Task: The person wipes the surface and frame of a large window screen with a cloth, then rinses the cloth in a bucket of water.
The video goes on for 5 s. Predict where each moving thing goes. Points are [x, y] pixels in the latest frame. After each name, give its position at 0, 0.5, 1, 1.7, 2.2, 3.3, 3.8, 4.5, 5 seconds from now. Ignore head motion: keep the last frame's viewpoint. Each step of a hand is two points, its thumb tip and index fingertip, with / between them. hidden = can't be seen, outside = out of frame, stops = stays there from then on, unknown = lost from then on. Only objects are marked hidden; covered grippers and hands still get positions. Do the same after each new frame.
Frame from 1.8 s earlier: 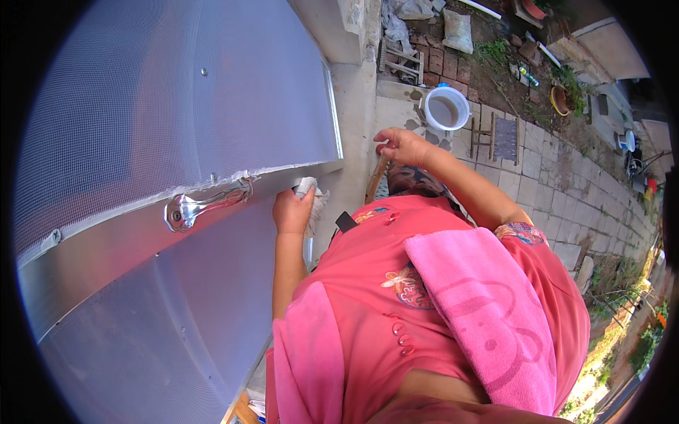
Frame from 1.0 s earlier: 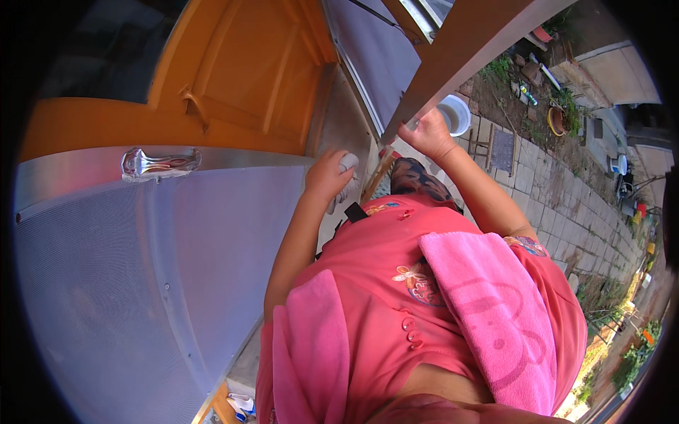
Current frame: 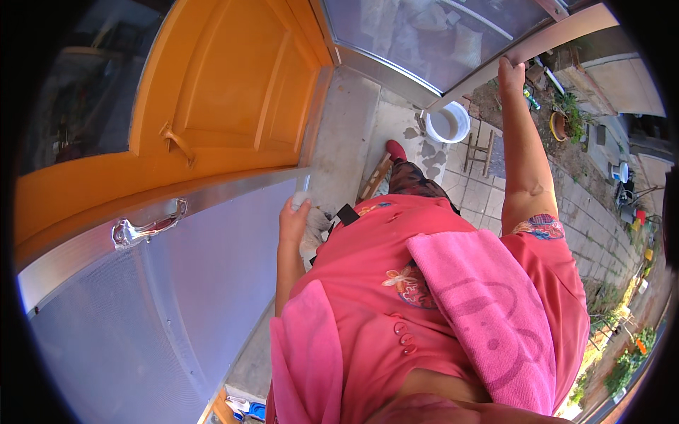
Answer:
grey cleaning cloth: [311, 223] [325, 154] [321, 147] [331, 178] [304, 219] [297, 208] [387, 239] [404, 238] [418, 207]
aluminium-framed screen door: [440, 42] [428, 30] [438, 31] stops
aluminium-framed screen door with chrome handle: [170, 297] [166, 300] [159, 316] [199, 291] [188, 304] [197, 289] [223, 265] stops
wooden folding stool with light-blue woven seat: [379, 182] [379, 182] [379, 182] [379, 182] [379, 182] [379, 182] [394, 189] [392, 178] [389, 176]
left hand: [307, 200]/[305, 196] [301, 137]/[312, 133] [294, 134]/[306, 125] [304, 164]/[314, 159] [285, 209]/[288, 200] [283, 202]/[280, 185] [371, 233]/[377, 228] [387, 231]/[392, 228] [399, 198]/[404, 192]
right hand: [501, 55]/[504, 56] [501, 30]/[504, 32] [437, 60]/[447, 56] [442, 124]/[446, 117] [469, 195]/[470, 190] [441, 184]/[442, 181] [419, 183]/[423, 187] [411, 164]/[414, 163] [485, 224]/[490, 223]

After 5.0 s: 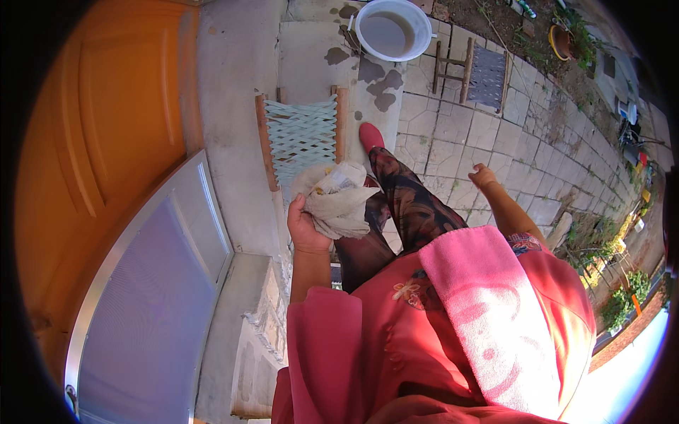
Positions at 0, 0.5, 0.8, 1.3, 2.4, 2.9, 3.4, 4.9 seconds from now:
grey cleaning cloth: [335, 198] [383, 189] [387, 177] [419, 88] [371, 37] [374, 33] [373, 36] [385, 40]
left hand: [298, 195]/[311, 175] [359, 201]/[366, 165] [373, 183]/[368, 157] [412, 80]/[400, 73] [363, 37]/[359, 47] [362, 23]/[372, 22] [365, 28]/[375, 26] [371, 29]/[376, 29]
right hand: [466, 175]/[473, 171] [400, 171]/[388, 149] [399, 158]/[391, 148] [424, 71]/[416, 65] [378, 45]/[382, 37] [383, 36]/[379, 35] [375, 35]/[376, 39] [381, 27]/[388, 29]

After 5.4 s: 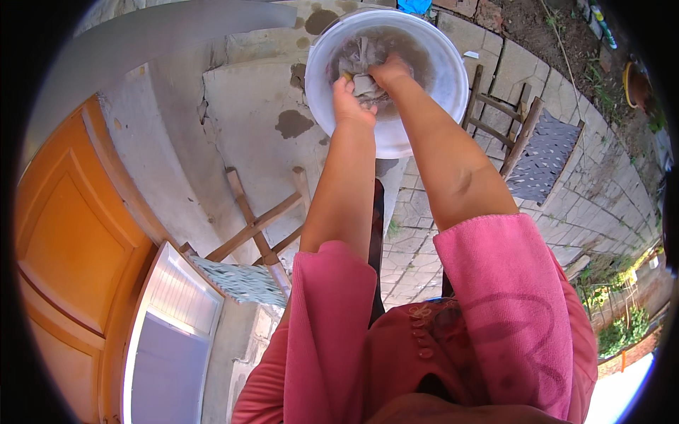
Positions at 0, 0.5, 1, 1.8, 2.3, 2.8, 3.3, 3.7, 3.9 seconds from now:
grey cleaning cloth: [364, 72] [352, 80] [375, 82] [356, 84] [356, 87] [364, 67] [358, 82] stops
left hand: [339, 75]/[351, 78] [334, 62]/[353, 47] [344, 60]/[365, 56] [341, 58]/[360, 54] [340, 61]/[361, 63] [340, 65]/[339, 69] [343, 55]/[362, 51] [347, 60]/[370, 59] [341, 67]/[362, 64]
right hand: [369, 66]/[392, 55] [357, 93]/[363, 85] [375, 57]/[380, 65] [362, 86]/[356, 80] [358, 83]/[365, 87] [375, 59]/[389, 44] [361, 94]/[358, 87] [356, 81]/[364, 81] [356, 76]/[365, 79]

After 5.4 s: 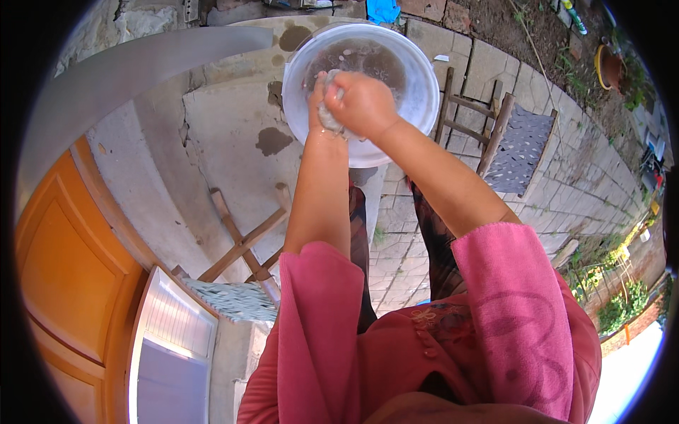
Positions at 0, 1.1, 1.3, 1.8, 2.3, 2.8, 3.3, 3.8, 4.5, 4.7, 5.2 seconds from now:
grey cleaning cloth: [330, 103] [334, 80] [336, 89] [335, 80] [334, 101] [354, 104] [378, 117] [372, 138] [374, 130] [374, 124] [375, 154]
left hand: [320, 73]/[343, 65] [328, 77]/[346, 69] [324, 76]/[345, 70] [304, 68]/[310, 78] [322, 77]/[335, 73] [352, 115]/[335, 87] [357, 116]/[350, 96] [317, 101]/[320, 87] [376, 94]/[358, 100] [368, 94]/[352, 103] [351, 89]/[348, 85]
right hand: [333, 85]/[343, 86] [341, 83]/[352, 82] [335, 84]/[345, 87] [358, 64]/[371, 55] [354, 129]/[335, 114] [386, 93]/[370, 102] [389, 115]/[372, 100] [382, 150]/[372, 102] [368, 126]/[363, 107] [368, 126]/[374, 106] [366, 162]/[349, 141]

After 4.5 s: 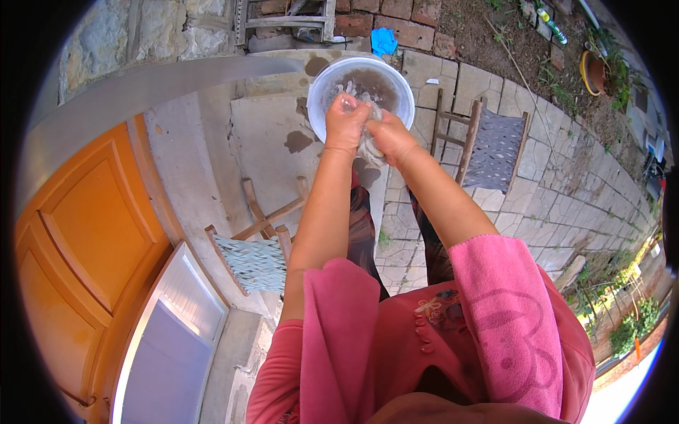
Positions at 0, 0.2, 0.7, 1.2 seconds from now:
grey cleaning cloth: [368, 127] [369, 125] [366, 139] [365, 151]
left hand: [368, 103]/[356, 107] [364, 104]/[353, 110] [350, 97]/[350, 97] [364, 123]/[359, 115]
right hand: [363, 124]/[362, 114] [364, 125]/[371, 114] [358, 140]/[350, 132] [371, 151]/[347, 151]

